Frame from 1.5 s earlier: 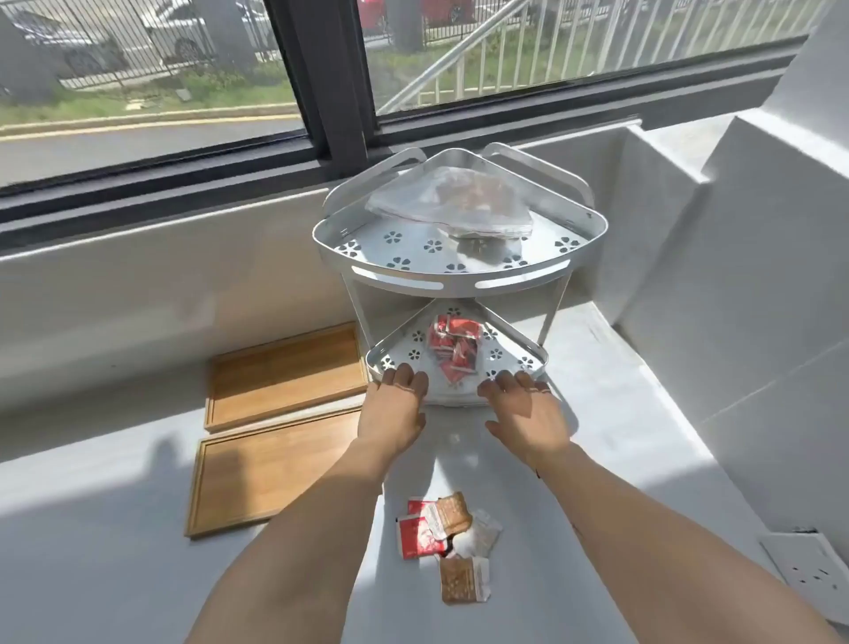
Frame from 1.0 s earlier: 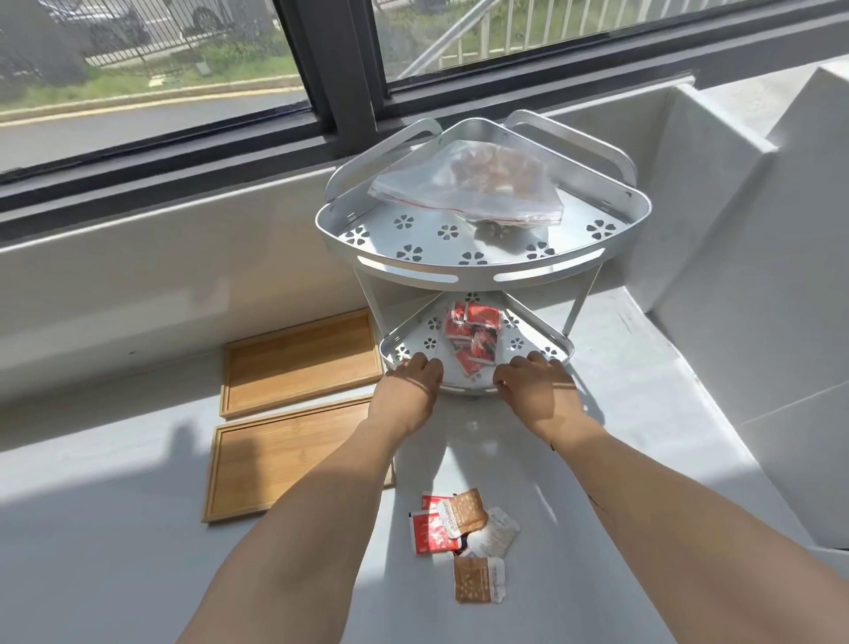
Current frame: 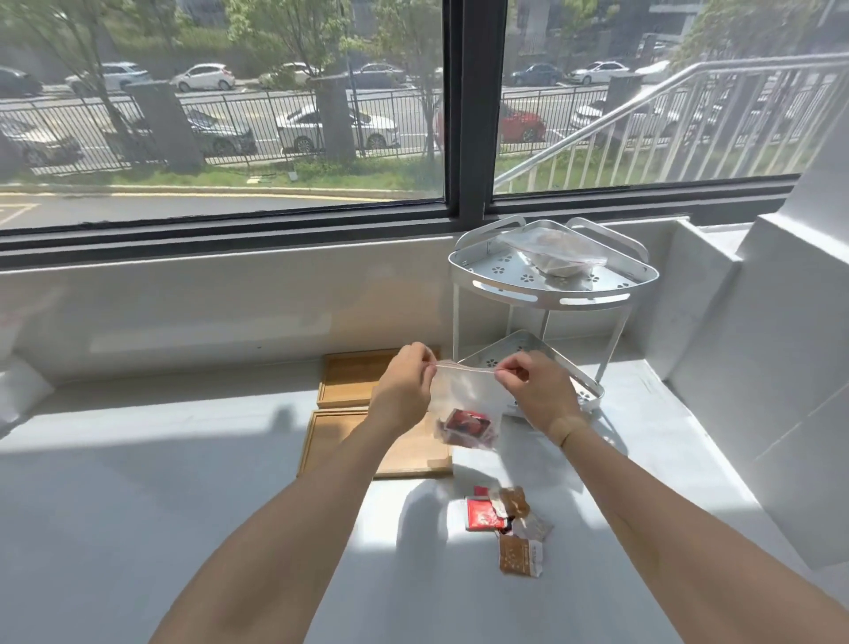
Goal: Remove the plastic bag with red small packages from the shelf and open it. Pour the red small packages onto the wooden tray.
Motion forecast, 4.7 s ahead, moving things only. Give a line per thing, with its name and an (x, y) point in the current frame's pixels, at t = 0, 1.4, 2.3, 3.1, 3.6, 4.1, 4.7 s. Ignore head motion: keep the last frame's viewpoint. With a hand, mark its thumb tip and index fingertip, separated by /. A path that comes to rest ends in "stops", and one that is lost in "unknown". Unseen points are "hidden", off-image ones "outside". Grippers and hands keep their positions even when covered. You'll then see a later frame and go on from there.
clear zip bag for red packets: (467, 405) (339, 565) (342, 582) (345, 559) (308, 539) (301, 448) (335, 425)
bunch of red packets: (467, 426) hidden hidden (337, 555) (297, 562) (303, 471) (307, 446)
left hand: (425, 367)/(427, 370) (349, 548)/(348, 569) (354, 571)/(339, 588) (305, 549)/(290, 559) (320, 492)/(311, 510) (313, 505)/(326, 510) (290, 453)/(297, 458)
right hand: (496, 376)/(493, 379) (349, 587)/(356, 575) (351, 562)/(355, 580) (417, 532)/(431, 534) (322, 514)/(333, 500) (302, 431)/(304, 431) (372, 398)/(373, 397)

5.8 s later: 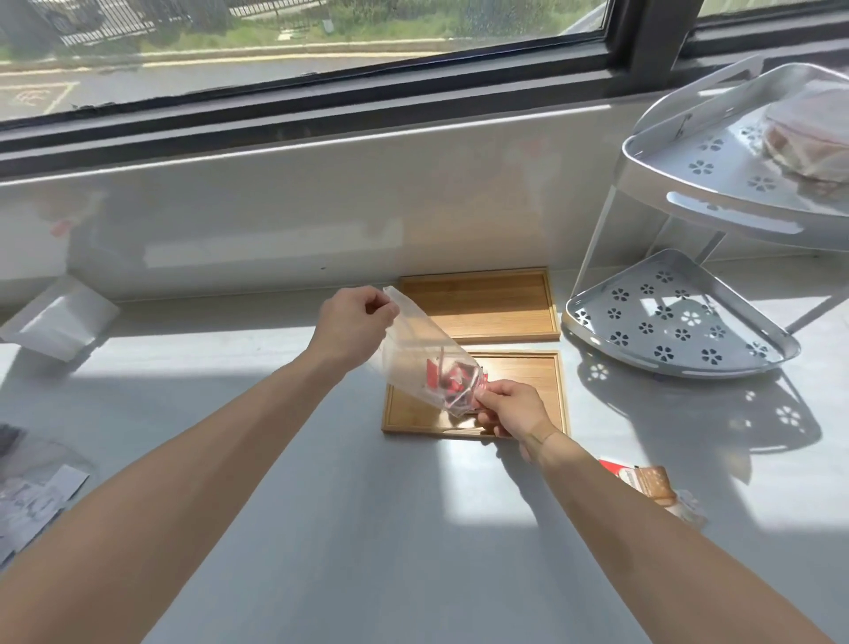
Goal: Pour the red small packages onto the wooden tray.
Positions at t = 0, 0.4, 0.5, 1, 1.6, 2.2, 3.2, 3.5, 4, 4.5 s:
clear zip bag for red packets: (427, 356) (411, 354) (409, 353) (401, 344) (400, 361) (410, 359) outside outside outside outside
left hand: (390, 305)/(394, 317) (373, 297)/(376, 309) (373, 295)/(376, 309) (360, 290)/(365, 301) (347, 306)/(356, 314) (353, 307)/(359, 315) outside outside outside outside
right hand: (478, 394)/(475, 398) (464, 387)/(463, 388) (465, 386)/(464, 385) (466, 376)/(464, 376) (460, 384)/(462, 380) (485, 379)/(485, 383) outside outside outside outside

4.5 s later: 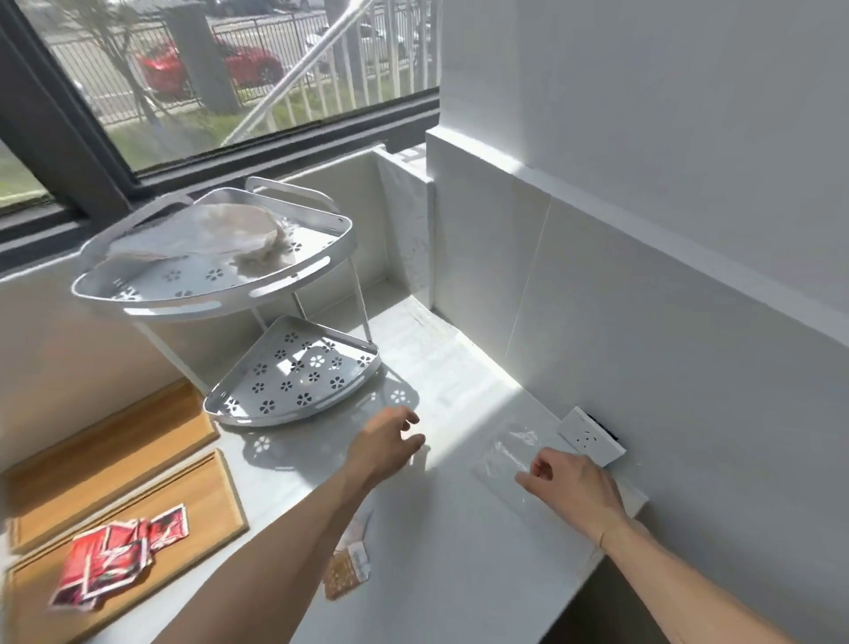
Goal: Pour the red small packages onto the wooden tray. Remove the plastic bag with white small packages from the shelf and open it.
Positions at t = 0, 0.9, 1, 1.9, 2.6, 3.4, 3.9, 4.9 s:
clear zip bag for white packets: (199, 232) (199, 232) (199, 232) (182, 231) (34, 550) outside outside outside
bunch of white and brown packets: (241, 234) (241, 234) (241, 234) (214, 260) (87, 553) outside outside outside
left hand: (422, 434)/(417, 422) (114, 285)/(97, 243) (122, 273)/(105, 213) outside outside outside outside outside
right hand: (518, 472)/(535, 481) (247, 275)/(238, 220) (243, 269)/(230, 221) (160, 155)/(158, 158) outside outside outside outside

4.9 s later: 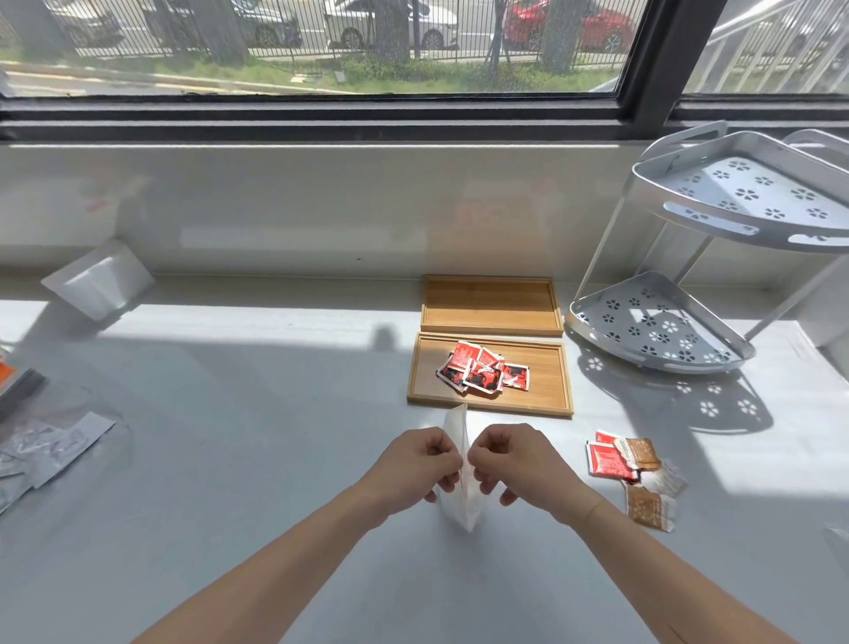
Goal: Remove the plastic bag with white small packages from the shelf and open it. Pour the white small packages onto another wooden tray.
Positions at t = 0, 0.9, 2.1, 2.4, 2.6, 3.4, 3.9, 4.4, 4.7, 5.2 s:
clear zip bag for white packets: (462, 471) (474, 456) (451, 297) (461, 267) (462, 266) (474, 248) (488, 241) (493, 242) (489, 233) (563, 296)
bunch of white and brown packets: (460, 498) (467, 482) (435, 333) (438, 297) (433, 288) (463, 295) (477, 294) (478, 304) (478, 305) (480, 298)
left hand: (456, 455)/(456, 466) (425, 423)/(417, 437) (414, 342)/(420, 341) (412, 289)/(412, 288) (415, 264)/(416, 264) (464, 205)/(465, 212) (472, 198)/(473, 204) (492, 190)/(491, 198) (484, 182)/(482, 188) (521, 262)/(520, 265)
right hand: (476, 457)/(473, 468) (531, 430)/(542, 435) (480, 269)/(478, 266) (504, 255)/(506, 256) (511, 273)/(513, 276) (492, 289)/(490, 295) (508, 279)/(509, 282) (503, 287)/(501, 290) (499, 281)/(497, 284) (606, 327)/(601, 330)

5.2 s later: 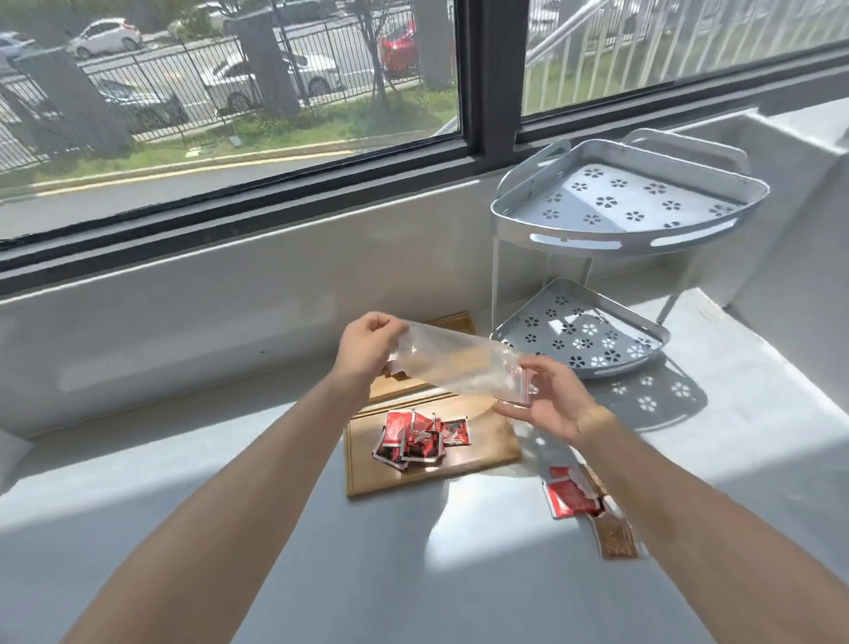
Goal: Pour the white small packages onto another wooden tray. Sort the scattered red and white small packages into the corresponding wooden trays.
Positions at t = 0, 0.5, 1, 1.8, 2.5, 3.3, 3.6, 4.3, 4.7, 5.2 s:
clear zip bag for white packets: (458, 363) (693, 471) (803, 589) (840, 559) stops
brown and white packet: (592, 481) (592, 481) (592, 481) (592, 481) (592, 481) (602, 479) (646, 465) (691, 495) (678, 504) (669, 529)
white packet: (625, 505) (625, 505) (625, 505) (625, 505) (625, 505) (625, 505) (625, 505) (653, 483) (636, 544) (622, 570)
brown and white packet: (617, 536) (617, 536) (617, 536) (617, 536) (617, 536) (617, 536) (617, 536) (617, 536) (578, 536) (531, 536)
left hand: (412, 330)/(411, 334) (661, 431)/(656, 414) (771, 514)/(793, 502) (751, 497)/(749, 476) (561, 492)/(550, 472) (583, 501)/(563, 470) (616, 493)/(597, 464) (660, 492)/(656, 469) (634, 557)/(630, 540) (618, 568)/(610, 550)
right hand: (520, 367)/(518, 370) (815, 528)/(832, 489) outside outside (647, 490)/(629, 463) (617, 482)/(608, 472) (658, 477)/(642, 459) (706, 501)/(692, 484) (699, 506)/(678, 489) (682, 534)/(666, 518)

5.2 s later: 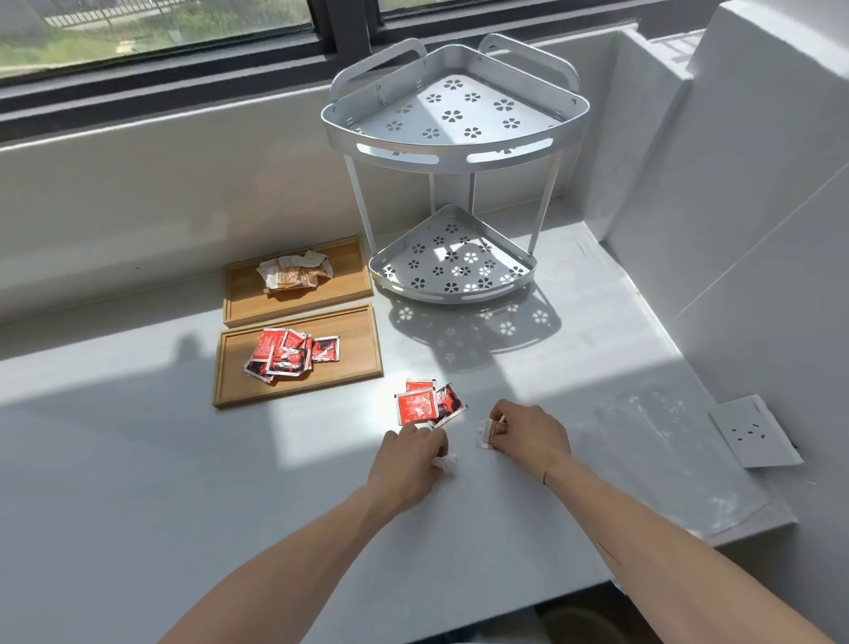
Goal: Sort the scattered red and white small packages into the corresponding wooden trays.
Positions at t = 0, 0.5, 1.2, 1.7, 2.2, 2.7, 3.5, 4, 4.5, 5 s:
brown and white packet: (492, 432) (392, 409) (322, 305) (322, 281) stops
white packet: (444, 463) (307, 429) (224, 317) (255, 290) (254, 291) (239, 300) stops
brown and white packet: (377, 439) (328, 437) (236, 333) (264, 302) (260, 300) (253, 294) stops
red and black packet: (448, 402) (448, 402) (448, 402) (448, 402) (448, 402) (448, 402) (448, 402) (443, 400) (469, 386) (487, 386)
left hand: (437, 461)/(436, 448) (311, 440)/(310, 432) (232, 317)/(227, 316) (249, 294)/(250, 281) (242, 290)/(241, 276) (269, 340)/(267, 318) (415, 416)/(409, 387) (416, 412)/(408, 391) (413, 403)/(410, 374) (418, 407)/(413, 384)
right hand: (498, 435)/(491, 423) (393, 411)/(394, 406) (318, 302)/(321, 294) (329, 268)/(322, 268) (328, 274)/(327, 263) (360, 331)/(366, 315) (462, 413)/(452, 376) (450, 408)/(443, 385) (477, 390)/(474, 376) (497, 388)/(491, 374)

